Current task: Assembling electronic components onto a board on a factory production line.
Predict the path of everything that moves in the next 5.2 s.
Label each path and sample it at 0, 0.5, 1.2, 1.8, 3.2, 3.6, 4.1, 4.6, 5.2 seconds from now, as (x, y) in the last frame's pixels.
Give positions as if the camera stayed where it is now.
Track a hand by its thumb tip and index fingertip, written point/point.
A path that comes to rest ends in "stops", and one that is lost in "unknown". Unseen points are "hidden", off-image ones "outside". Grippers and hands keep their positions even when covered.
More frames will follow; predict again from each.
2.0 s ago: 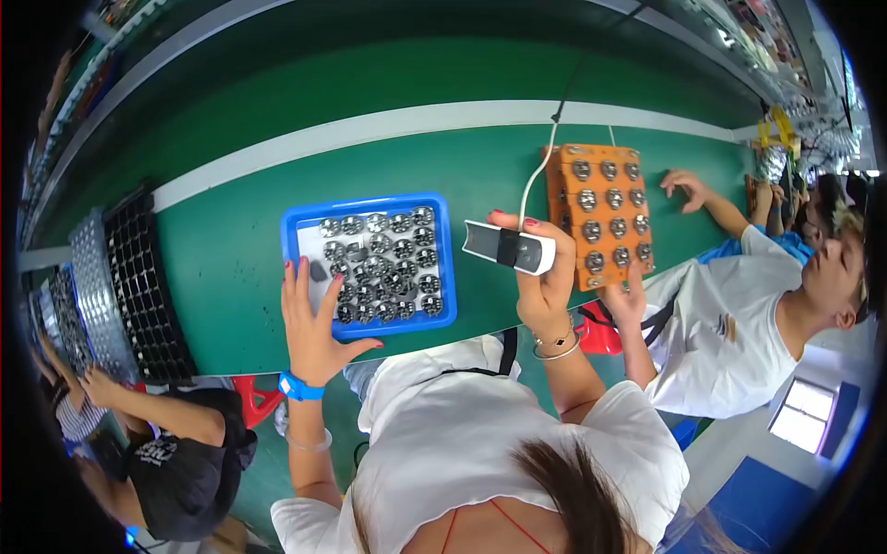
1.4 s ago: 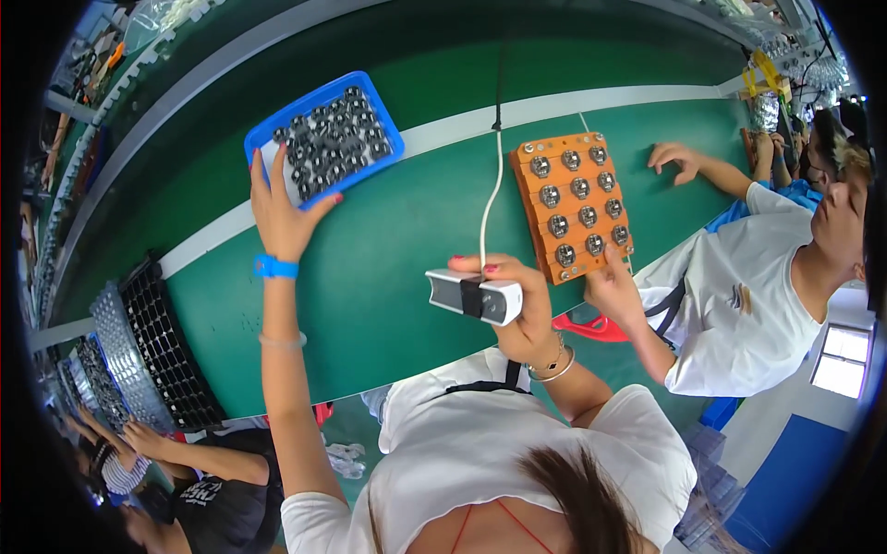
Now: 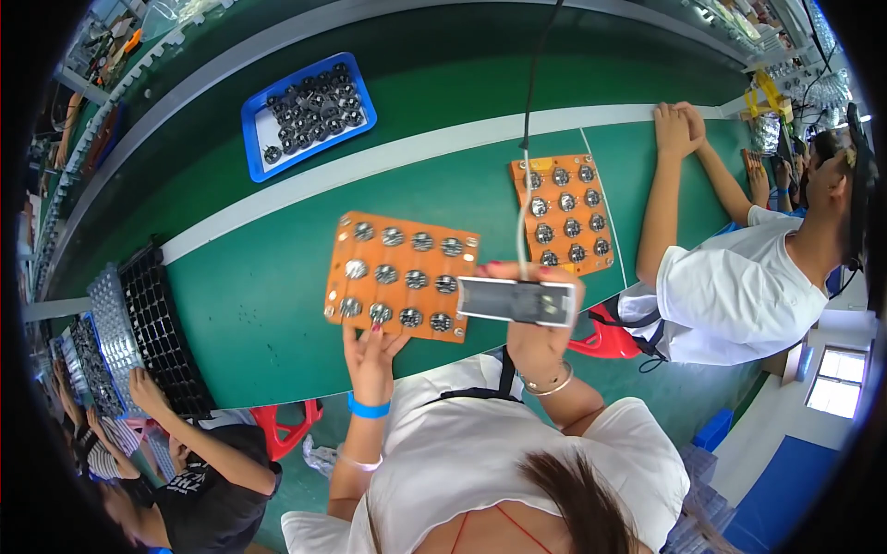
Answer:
white corded handheld tester: (518, 301) (478, 248) (423, 265) (450, 240) (505, 227) (489, 245) (507, 275) (521, 267) (504, 280)
orange fixture board with round components: (402, 276) (412, 295) stops
round black electronic component: (363, 231) (363, 231) (391, 271) hidden (360, 272) stops
round black electronic component: (392, 237) (392, 237) (390, 252) (389, 263) hidden hidden (386, 264) stops
left hand: (376, 327)/(360, 302) (416, 387)/(427, 388) (390, 286)/(378, 259) (397, 268)/(388, 242) (454, 260)/(447, 240) (462, 261)/(450, 246) (465, 296)/(462, 279) (462, 292)/(464, 290) (474, 298)/(468, 293)
right hand: (523, 313)/(536, 275) (491, 261)/(490, 228) (425, 276)/(410, 250) (447, 257)/(445, 225) (500, 243)/(501, 213) (489, 256)/(486, 231) (505, 288)/(500, 262) (514, 280)/(514, 253) (501, 291)/(495, 264)

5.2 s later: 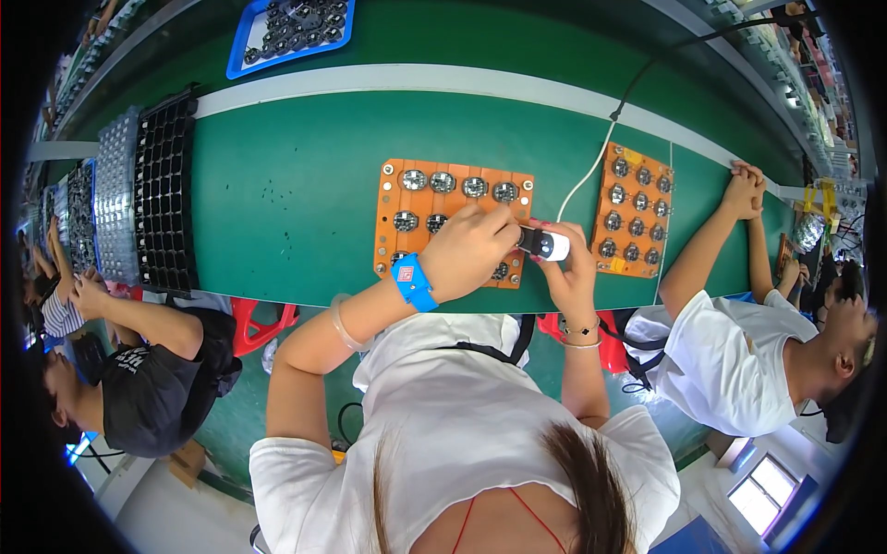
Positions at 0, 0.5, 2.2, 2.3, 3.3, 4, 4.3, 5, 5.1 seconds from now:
white corded handheld tester: (543, 244) (546, 239) (492, 232) (484, 231) (496, 255) (511, 242) (512, 246) (492, 267) (498, 268)
left hand: (508, 249)/(506, 242) (476, 245)/(475, 231) (412, 237)/(413, 207) (414, 238)/(415, 207) (358, 209)/(336, 177) (240, 45)/(217, 42) (366, 217)/(366, 199) (427, 285)/(432, 259) (436, 283)/(439, 261)
right hand: (534, 253)/(542, 224) (536, 248)/(546, 219) (485, 246)/(489, 210) (479, 245)/(479, 210) (490, 267)/(489, 235) (503, 260)/(507, 222) (502, 264)/(506, 225) (485, 283)/(486, 248) (489, 283)/(492, 248)

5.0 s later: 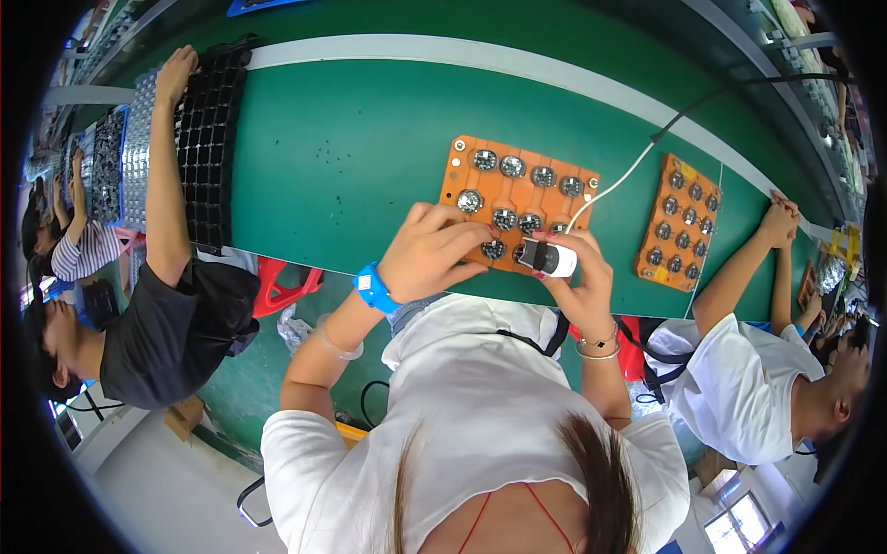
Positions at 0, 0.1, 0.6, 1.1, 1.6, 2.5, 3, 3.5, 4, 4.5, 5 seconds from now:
white corded handheld tester: (547, 258) (553, 259) (543, 267) (574, 275) (605, 272) (692, 268) (707, 267) (662, 268) (713, 218) (672, 222) (599, 188)
orange fixture board with round components: (516, 206) (516, 206) (516, 206) (516, 206) (516, 206) (516, 206) (531, 192) (568, 1) outside outside outside
orange fixture board with yellow tape: (679, 223) (679, 223) (679, 223) (679, 223) (679, 223) (679, 223) (667, 223) (644, 196) (634, 181) (590, 193) (551, 200)
round black electronic component: (493, 249) (494, 250) (513, 258) hidden hidden hidden (492, 232) hidden hidden hidden hidden
left hand: (476, 268)/(487, 242) (485, 267)/(493, 245) (508, 271)/(513, 252) (515, 271)/(526, 254) (518, 267)/(529, 245) (538, 279)/(551, 257) (495, 251)/(474, 183) (537, 43)/outside (543, 25)/outside (555, 172)/(566, 143) (522, 161)/(526, 134)
right hand: (537, 272)/(545, 238) (541, 273)/(551, 239) (535, 279)/(540, 246) (566, 283)/(576, 257) (587, 278)/(601, 250) (683, 272)/(697, 258) (700, 266)/(717, 266) (657, 269)/(674, 261) (706, 219)/(716, 210) (666, 225)/(677, 213) (591, 203)/(604, 177)

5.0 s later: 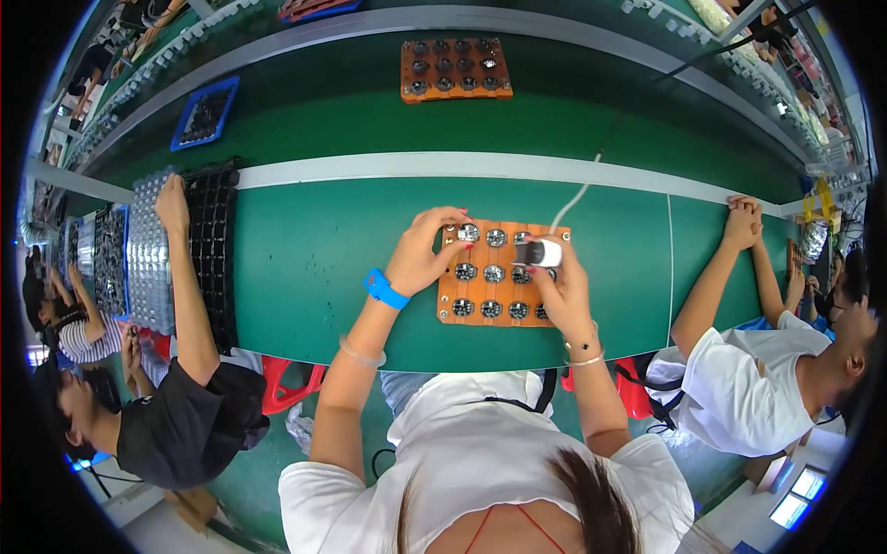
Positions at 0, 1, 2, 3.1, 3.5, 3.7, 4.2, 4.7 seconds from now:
white corded handheld tester: (538, 253) (557, 231) (567, 235) (592, 241) (620, 238) (603, 265) (602, 270) (588, 280)
round black electronic component: (523, 238) (523, 238) (542, 234) hidden hidden hidden (529, 231) (529, 231)
left hand: (464, 246)/(463, 222) (503, 247)/(503, 220) (540, 243)/(545, 214) (568, 248)/(574, 216) (556, 250)/(564, 218) (554, 277)/(561, 251) (552, 282)/(556, 271) (553, 283)/(560, 274)
right hand: (533, 269)/(539, 243) (552, 244)/(559, 221) (564, 247)/(570, 223) (583, 251)/(591, 228) (608, 250)/(616, 229) (595, 275)/(602, 251) (589, 280)/(599, 259) (579, 288)/(588, 264)

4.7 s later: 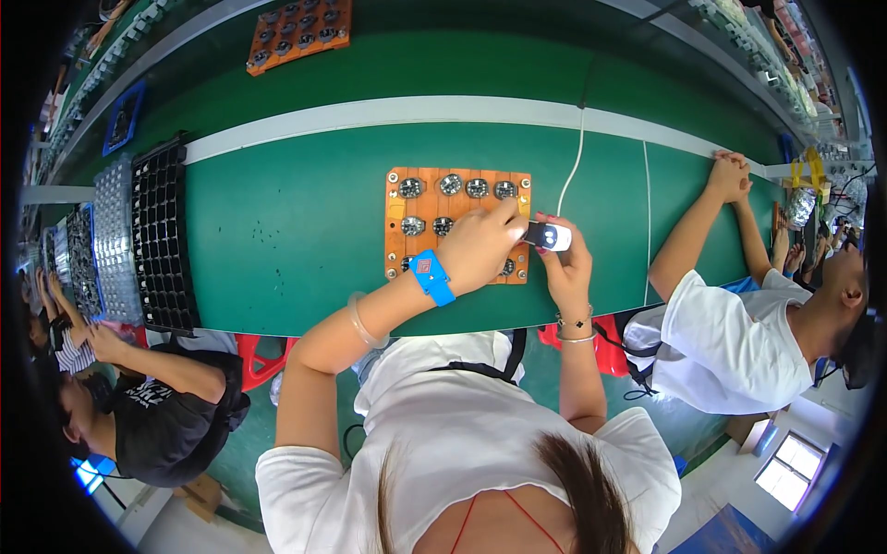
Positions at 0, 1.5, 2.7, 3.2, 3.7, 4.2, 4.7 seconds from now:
white corded handheld tester: (547, 237) (566, 222) (488, 214) (492, 208) (468, 202) (449, 190) (452, 199)
round black electronic component: (412, 226) hidden (424, 217) (372, 212) (384, 215) (397, 218) (392, 223)
left hand: (506, 241)/(514, 231) (479, 242)/(474, 230) (428, 232)/(430, 206) (378, 219)/(380, 196) (343, 217)/(350, 206) (396, 231)/(398, 199) (384, 227)/(394, 213)
right hand: (537, 246)/(547, 219) (554, 234)/(566, 204) (488, 227)/(488, 196) (483, 224)/(491, 191) (462, 219)/(466, 187) (441, 212)/(448, 178) (445, 219)/(450, 185)

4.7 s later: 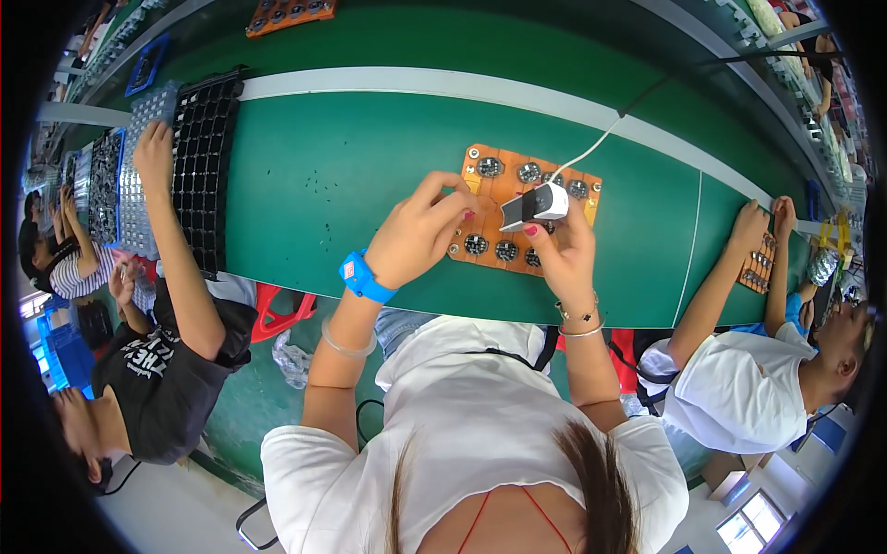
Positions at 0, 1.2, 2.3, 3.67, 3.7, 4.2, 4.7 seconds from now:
white corded handheld tester: (535, 206) (532, 202) (564, 231) (548, 256) (552, 255) (549, 259) (594, 257)
left hand: (460, 218)/(473, 207) (438, 223)/(454, 218) (469, 241)/(468, 215) (492, 261)/(498, 250) (492, 261)/(498, 251) (504, 267)/(509, 261) (501, 260)/(502, 252)
right hand: (524, 225)/(536, 191) (520, 222)/(531, 188) (551, 247)/(566, 216) (543, 269)/(551, 244) (546, 267)/(555, 242) (543, 271)/(554, 244) (579, 267)/(594, 241)

